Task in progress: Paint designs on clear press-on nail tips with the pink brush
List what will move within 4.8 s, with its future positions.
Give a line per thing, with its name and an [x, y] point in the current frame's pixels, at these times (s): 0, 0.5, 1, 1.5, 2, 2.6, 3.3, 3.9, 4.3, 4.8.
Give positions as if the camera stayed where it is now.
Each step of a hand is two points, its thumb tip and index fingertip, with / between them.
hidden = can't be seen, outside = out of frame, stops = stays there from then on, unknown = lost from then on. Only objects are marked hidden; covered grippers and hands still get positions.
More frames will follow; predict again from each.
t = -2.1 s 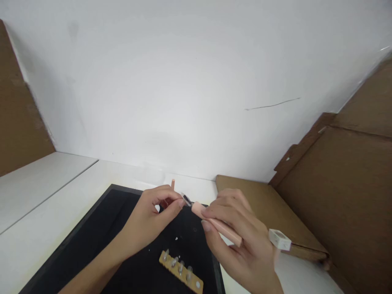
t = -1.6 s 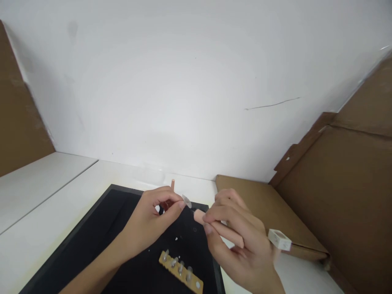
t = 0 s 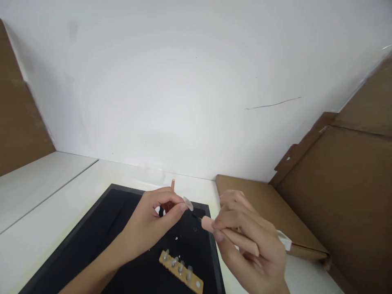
pink-handled nail brush: [227, 234] [229, 231] [224, 232] [230, 232] [223, 226] [228, 234] [230, 235] [229, 238] [230, 236] [227, 234]

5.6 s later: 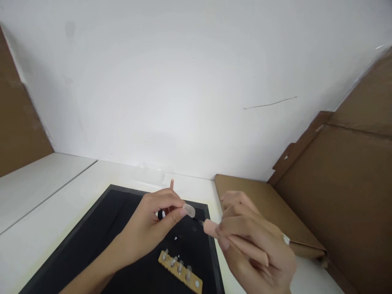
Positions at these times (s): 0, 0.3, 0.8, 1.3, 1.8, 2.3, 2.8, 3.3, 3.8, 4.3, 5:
pink-handled nail brush: [233, 241] [232, 242] [229, 234] [225, 232] [225, 233] [231, 238] [231, 234] [231, 232] [225, 230] [220, 227] [223, 229]
clear nail tip on a small metal stand: [189, 210] [189, 210] [188, 211] [188, 211] [189, 212] [189, 211] [183, 202] [184, 203] [188, 210] stops
left hand: [185, 205]/[187, 219] [185, 206]/[187, 220] [185, 206]/[186, 221] [186, 206]/[185, 221] [186, 206]/[185, 221] [185, 205]/[187, 220] [180, 200]/[185, 205] [180, 200]/[185, 208] [182, 202]/[186, 212] [181, 200]/[184, 212] [180, 199]/[183, 212]
right hand: [221, 226]/[218, 242] [219, 224]/[222, 245] [219, 226]/[215, 234] [218, 225]/[213, 233] [217, 223]/[213, 233] [218, 223]/[219, 238] [220, 226]/[217, 230] [221, 223]/[216, 228] [218, 222]/[212, 226] stops

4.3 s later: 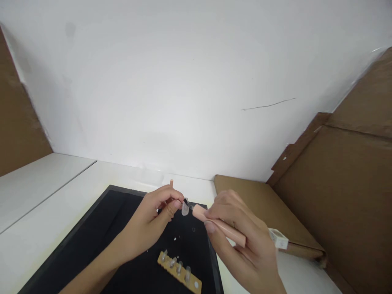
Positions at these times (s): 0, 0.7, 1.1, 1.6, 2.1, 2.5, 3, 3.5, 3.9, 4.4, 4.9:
pink-handled nail brush: [217, 224] [220, 225] [217, 226] [223, 232] [219, 233] [221, 228] [226, 227] [216, 235] [214, 235] [215, 223] [214, 224]
clear nail tip on a small metal stand: [185, 207] [184, 206] [184, 205] [184, 204] [184, 204] [184, 203] [182, 204] [182, 204] [181, 203] [179, 204] [177, 202]
left hand: [180, 198]/[183, 210] [179, 198]/[182, 210] [179, 197]/[182, 210] [179, 195]/[182, 210] [179, 195]/[180, 210] [180, 192]/[181, 209] [179, 192]/[179, 210] [179, 192]/[180, 209] [178, 190]/[179, 209] [179, 193]/[178, 212] [184, 194]/[177, 213]
right hand: [212, 218]/[208, 226] [212, 218]/[208, 224] [211, 219]/[207, 227] [215, 219]/[211, 229] [213, 221]/[208, 231] [214, 216]/[209, 228] [215, 219]/[208, 222] [211, 223]/[203, 229] [210, 225]/[201, 231] [209, 217]/[201, 221] [210, 218]/[202, 222]

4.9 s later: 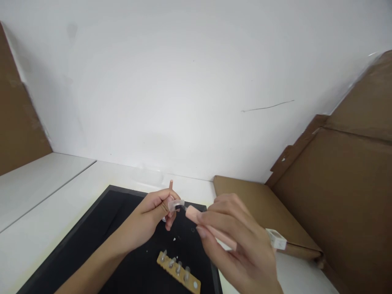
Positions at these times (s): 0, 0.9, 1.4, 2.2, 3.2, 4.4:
pink-handled nail brush: [209, 226] [214, 227] [216, 227] [214, 223] [208, 231] [218, 226]
left hand: [181, 196]/[174, 214] [178, 195]/[169, 212] [178, 196]/[167, 214] [173, 197]/[171, 218] [178, 190]/[179, 205] [178, 199]/[179, 212]
right hand: [206, 220]/[198, 224] [209, 217]/[200, 220] [209, 220]/[200, 223] [209, 216]/[200, 216] [203, 224]/[195, 228] [212, 223]/[198, 220]

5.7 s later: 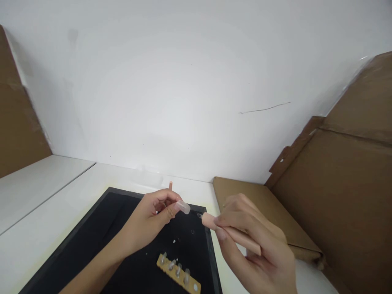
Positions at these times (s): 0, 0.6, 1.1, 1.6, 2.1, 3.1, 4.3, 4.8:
pink-handled nail brush: [228, 232] [222, 231] [222, 231] [224, 230] [219, 230] [218, 228] [222, 224] [219, 233]
right hand: [218, 220]/[213, 229] [217, 221]/[211, 233] [217, 224]/[209, 227] [217, 218]/[212, 231] [213, 223]/[206, 229] [212, 222]/[204, 227] [215, 217]/[209, 223] [214, 230]/[206, 237]

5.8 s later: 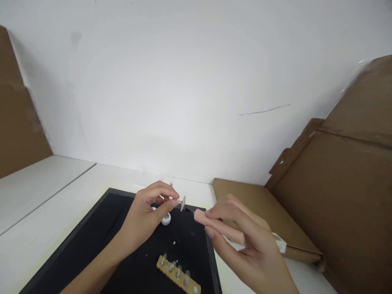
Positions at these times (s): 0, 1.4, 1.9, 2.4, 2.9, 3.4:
clear nail tip on a small metal stand: [183, 203] [183, 213] [183, 207] [188, 209] [187, 217] [184, 219]
left hand: [176, 200]/[180, 202] [178, 209]/[180, 209] [178, 210]/[178, 210] [182, 205]/[184, 206] [181, 210]/[185, 210] [180, 212]/[185, 211]
right hand: [212, 221]/[206, 221] [212, 215]/[203, 213] [213, 216]/[204, 212] [209, 224]/[202, 225] [211, 219]/[203, 219] [209, 217]/[202, 215]

